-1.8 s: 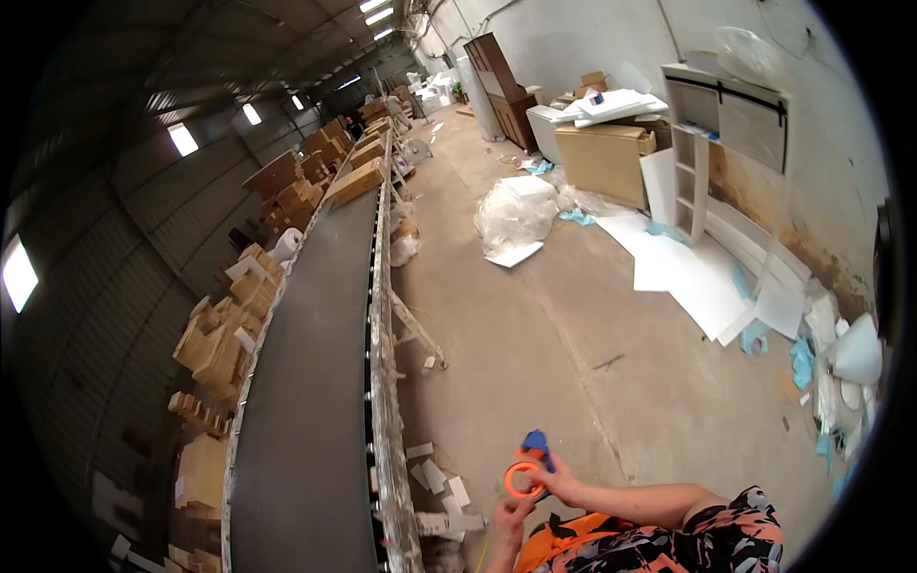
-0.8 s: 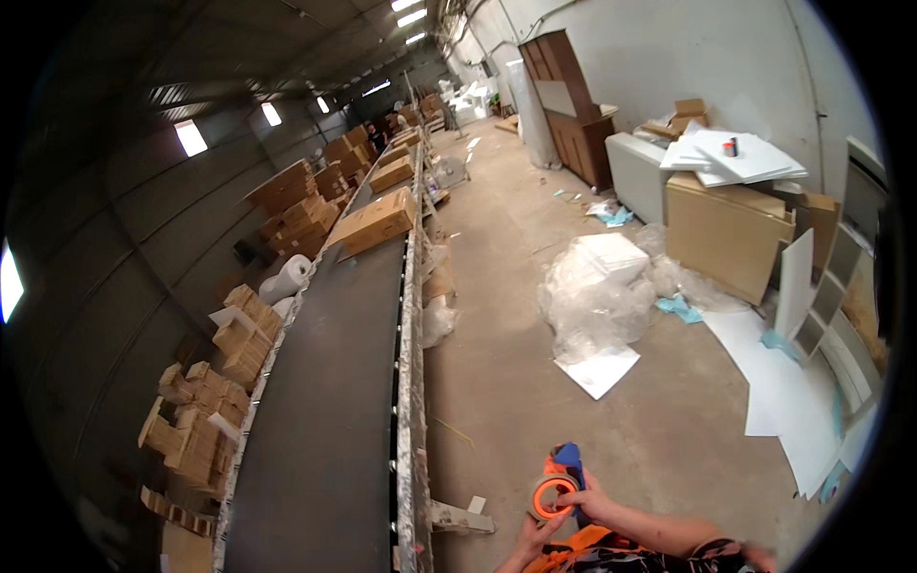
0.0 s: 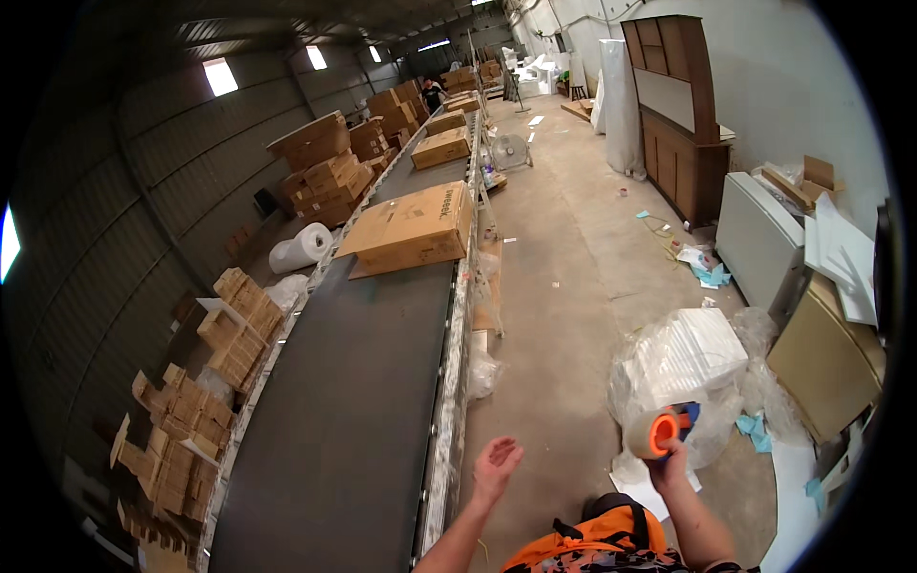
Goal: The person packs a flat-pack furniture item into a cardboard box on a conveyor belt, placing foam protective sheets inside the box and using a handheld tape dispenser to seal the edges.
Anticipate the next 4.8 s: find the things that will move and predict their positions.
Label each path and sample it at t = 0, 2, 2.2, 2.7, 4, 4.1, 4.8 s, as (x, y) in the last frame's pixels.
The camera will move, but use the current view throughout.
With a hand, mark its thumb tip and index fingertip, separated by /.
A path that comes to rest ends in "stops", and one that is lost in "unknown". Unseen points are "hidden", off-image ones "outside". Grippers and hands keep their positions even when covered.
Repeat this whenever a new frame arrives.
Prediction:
orange and blue tape dispenser: (663, 430) (407, 212) (408, 229) (422, 229) stops
sweeek cardboard box: (410, 229) (410, 229) (410, 229) (425, 212) (453, 206) (452, 204) (448, 199)
left hand: (521, 451)/(510, 439) (424, 240)/(412, 252) (448, 229)/(435, 240) (380, 253)/(367, 256) (440, 235)/(448, 253) (446, 236)/(452, 255) (452, 229)/(450, 244)
right hand: (661, 444)/(656, 428) (417, 199)/(412, 203) (417, 210)/(411, 216) (455, 206)/(457, 192) (475, 192)/(471, 188) (483, 192)/(480, 187) (496, 197)/(481, 187)

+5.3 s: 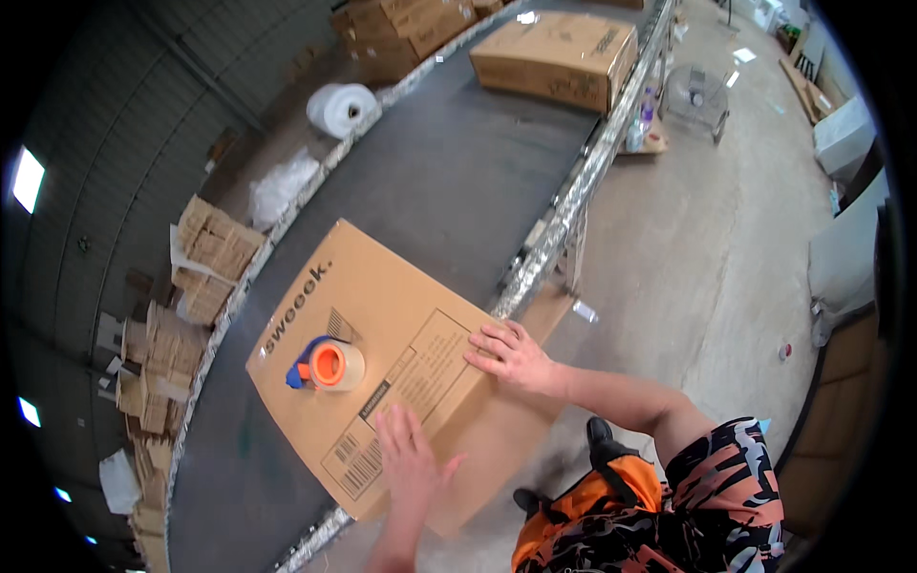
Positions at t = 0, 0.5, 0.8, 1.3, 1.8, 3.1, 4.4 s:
orange and blue tape dispenser: (327, 365) (327, 365) (327, 365) (327, 365) (431, 284) (572, 380) (551, 423)
sweeek cardboard box: (375, 370) (393, 364) (385, 350) (367, 367) (377, 350) (399, 342) (399, 337)
left hand: (459, 459)/(406, 416) (453, 443)/(426, 398) (465, 428)/(427, 383) (464, 426)/(447, 380) (476, 401)/(461, 358) (482, 393)/(454, 340) (431, 463)/(379, 420)
right hand: (495, 368)/(469, 354) (551, 355)/(538, 371) (511, 318)/(499, 336) (406, 356)/(374, 316) (422, 293)/(413, 259) (586, 411)/(563, 366) (552, 442)/(544, 412)

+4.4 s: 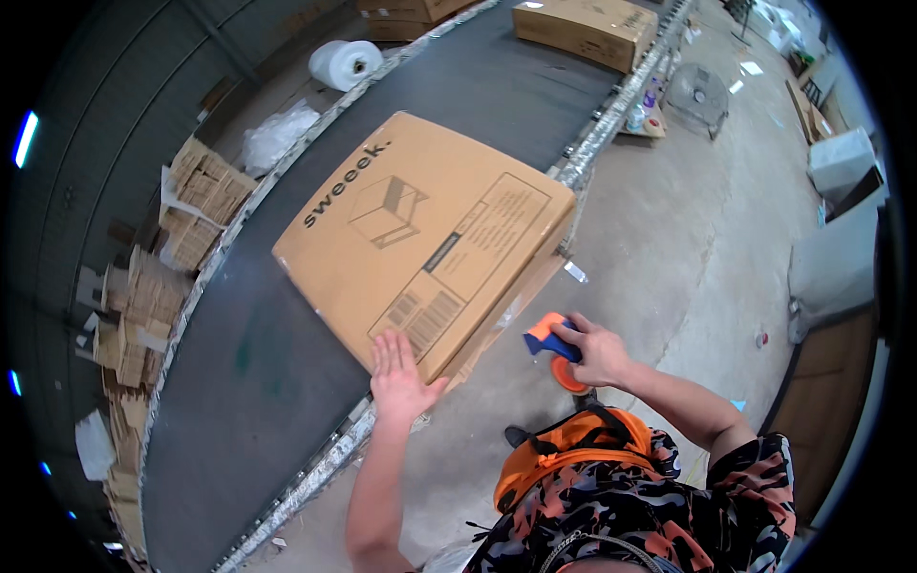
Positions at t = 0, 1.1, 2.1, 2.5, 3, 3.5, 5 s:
orange and blue tape dispenser: (560, 352) (542, 369) (569, 321) (538, 310) (490, 355) (422, 426) (505, 373)
sweeek cardboard box: (424, 251) (436, 236) (443, 226) (484, 196) (484, 196) (470, 218) (488, 224)
left hand: (444, 386)/(394, 336) (461, 359)/(431, 308) (444, 380)/(420, 334) (585, 258)/(585, 245) (564, 243)/(549, 234) (474, 352)/(475, 336) (456, 341)/(490, 296)
right hand: (569, 362)/(561, 333) (548, 369)/(535, 346) (581, 324)/(564, 287) (551, 308)/(544, 282) (502, 359)/(504, 333) (421, 434)/(435, 403) (503, 380)/(518, 351)

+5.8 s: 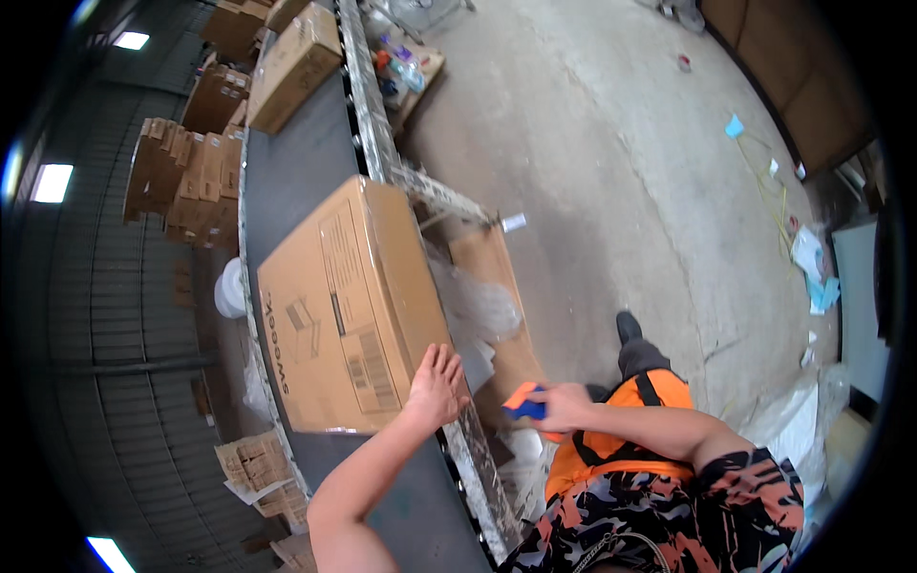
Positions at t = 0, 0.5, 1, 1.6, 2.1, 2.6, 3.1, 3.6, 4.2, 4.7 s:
orange and blue tape dispenser: (536, 410) (603, 244) (513, 180) (372, 195) (429, 256) (379, 174) (462, 251) (388, 169) (323, 226) (297, 256)
sweeek cardboard box: (351, 315) (345, 298) (320, 278) (286, 240) (291, 227) (284, 176) (275, 209) (279, 264) (266, 289) (270, 316)
left hand: (467, 395)/(461, 362) (414, 233)/(405, 202) (416, 193)/(390, 186) (407, 196)/(352, 210) (409, 203)/(380, 206) (401, 177)/(345, 179) (392, 163)/(358, 176) (398, 277)/(359, 297) (335, 354)/(332, 368) (336, 365)/(328, 386)
right hand: (534, 425)/(526, 402) (604, 253)/(603, 219) (515, 182)/(510, 158) (376, 183)/(361, 202) (460, 241)/(449, 257) (384, 160)/(371, 182) (482, 226)/(447, 256) (398, 149)/(381, 168) (324, 223)/(320, 219) (298, 247)/(299, 236)

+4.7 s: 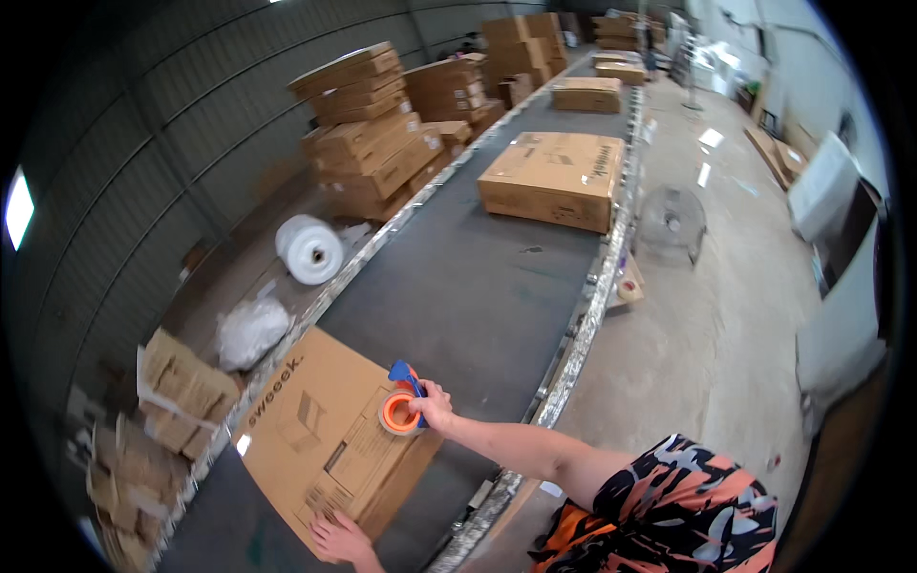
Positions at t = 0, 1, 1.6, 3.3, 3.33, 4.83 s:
orange and blue tape dispenser: (404, 401) outside hidden hidden hidden hidden
sweeek cardboard box: (332, 441) (327, 483) hidden hidden hidden hidden
left hand: (343, 510)/(320, 512) outside unknown
right hand: (414, 403)/(423, 380) outside unknown

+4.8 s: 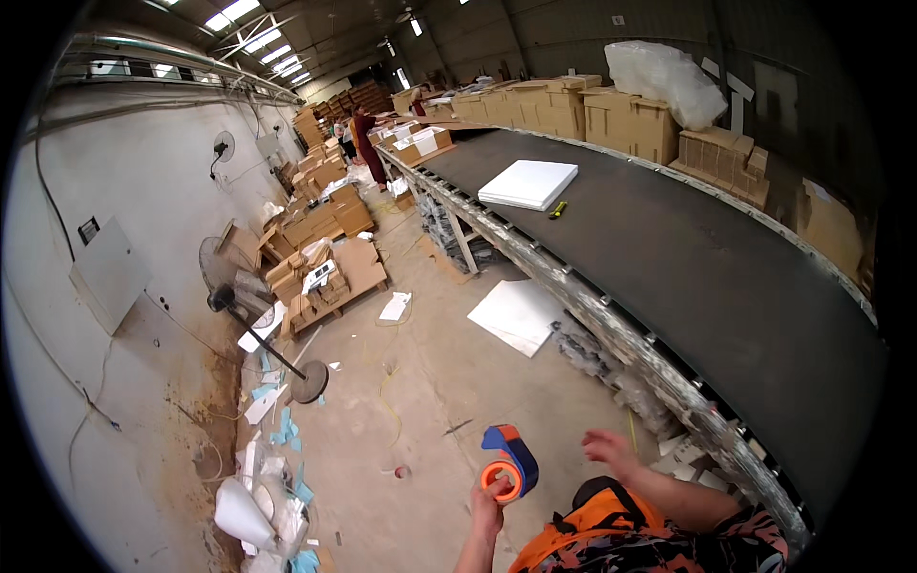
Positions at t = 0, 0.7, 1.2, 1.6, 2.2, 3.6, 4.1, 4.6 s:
orange and blue tape dispenser: (507, 466) (408, 385) (372, 350) (381, 309) (375, 284) (381, 223) (450, 175) (469, 176)
stack of white foam sheets: (529, 183) (529, 183) (529, 183) (529, 183) (522, 172) (448, 158) (448, 157) (437, 152)
left hand: (502, 479)/(502, 474) (374, 410)/(381, 414) (369, 339)/(372, 343) (376, 301)/(379, 306) (388, 268)/(392, 273) (379, 223)/(379, 227) (447, 176)/(447, 178) (466, 174)/(464, 177)
right hand: (588, 448)/(584, 435) (505, 297)/(507, 294) (586, 249)/(595, 255) (595, 251)/(612, 247) (589, 242)/(598, 248) (498, 205)/(510, 205) (477, 216)/(492, 217) (457, 206)/(469, 213)

